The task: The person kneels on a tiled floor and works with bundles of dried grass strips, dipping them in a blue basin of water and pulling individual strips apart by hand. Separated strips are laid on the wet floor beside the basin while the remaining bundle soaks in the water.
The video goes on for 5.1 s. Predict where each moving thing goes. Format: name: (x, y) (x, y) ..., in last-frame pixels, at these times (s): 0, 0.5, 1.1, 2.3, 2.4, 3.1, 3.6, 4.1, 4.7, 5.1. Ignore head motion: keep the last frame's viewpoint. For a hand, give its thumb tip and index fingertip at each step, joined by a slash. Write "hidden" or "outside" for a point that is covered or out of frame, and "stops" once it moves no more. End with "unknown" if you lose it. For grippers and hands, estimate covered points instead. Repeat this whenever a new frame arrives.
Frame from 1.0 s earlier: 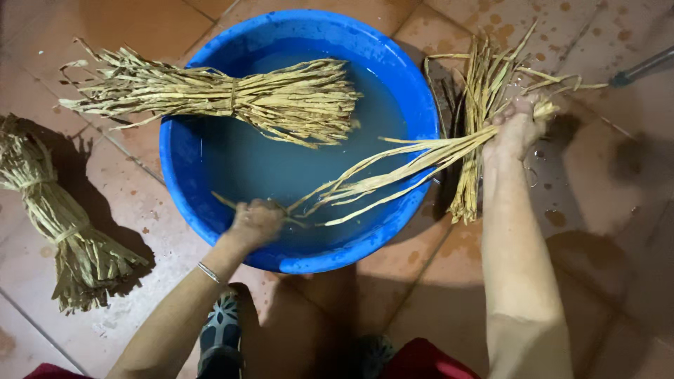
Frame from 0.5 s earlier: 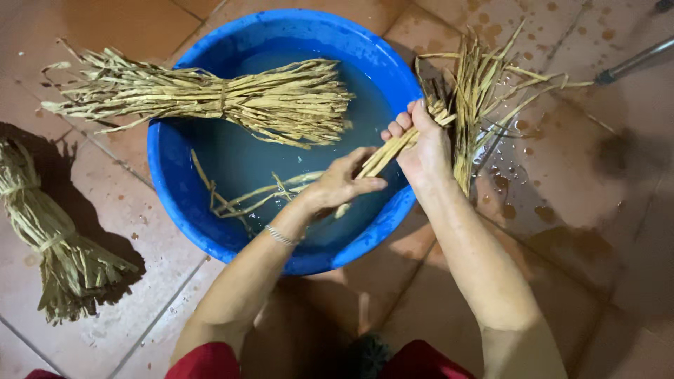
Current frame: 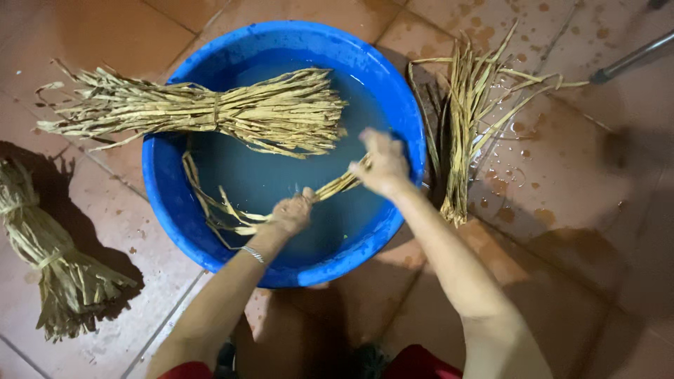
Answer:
tied bundle of dried grass: (207, 111) (207, 111) (207, 111) (207, 111) (207, 111) (205, 104) (206, 111) (199, 122) stops
handful of loose grass strips: (295, 207) (273, 198) (307, 208) (466, 127) (464, 132) (473, 126) hidden hidden hidden hidden
left hand: (306, 205)/(306, 193) (294, 193)/(294, 187) (278, 222)/(279, 217) (227, 261)/(236, 247) (236, 256)/(242, 242) (224, 113)/(220, 130) (237, 130)/(237, 121) (244, 144)/(237, 135) (246, 135)/(245, 135) (244, 134)/(252, 139)
right hand: (351, 171)/(361, 137) (338, 192)/(340, 182) (424, 165)/(419, 161) (434, 191)/(475, 159) (439, 188)/(474, 159) (466, 172)/(482, 154) (357, 195)/(356, 180) (321, 216)/(322, 193) (317, 216)/(327, 208) (335, 223)/(335, 221)

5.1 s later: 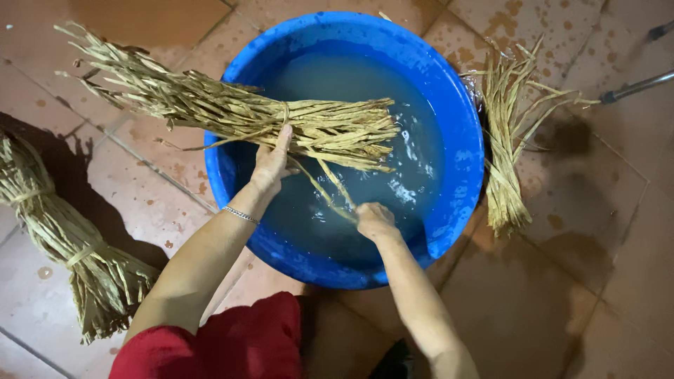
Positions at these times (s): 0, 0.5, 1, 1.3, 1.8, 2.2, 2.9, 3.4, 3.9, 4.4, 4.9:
single dried grass strip: (307, 177) (355, 214) (327, 222) (298, 205) (305, 220) (380, 218) (339, 234) (354, 231) (396, 189) (359, 232) (361, 244)
single dried grass strip: hidden hidden hidden hidden hidden hidden hidden (305, 166) (397, 172) (363, 209) (364, 228)
left hand: (286, 127)/(287, 130) (282, 123)/(282, 123) (317, 195)/(308, 184) (380, 197)/(375, 191) (386, 176)/(386, 178) (402, 204)/(400, 203) (327, 195)/(333, 176) (381, 174)/(379, 170) (340, 199)/(341, 191) (316, 187)/(323, 170) (348, 169)/(346, 166)
right hand: (360, 218)/(359, 215) (466, 234)/(457, 229) (428, 218)/(420, 214) (384, 198)/(386, 175) (396, 164)/(384, 169) (448, 137)/(440, 139) (368, 190)/(370, 188) (390, 170)/(389, 171) (505, 129)/(499, 135) (409, 152)/(406, 155) (394, 172)/(388, 176)

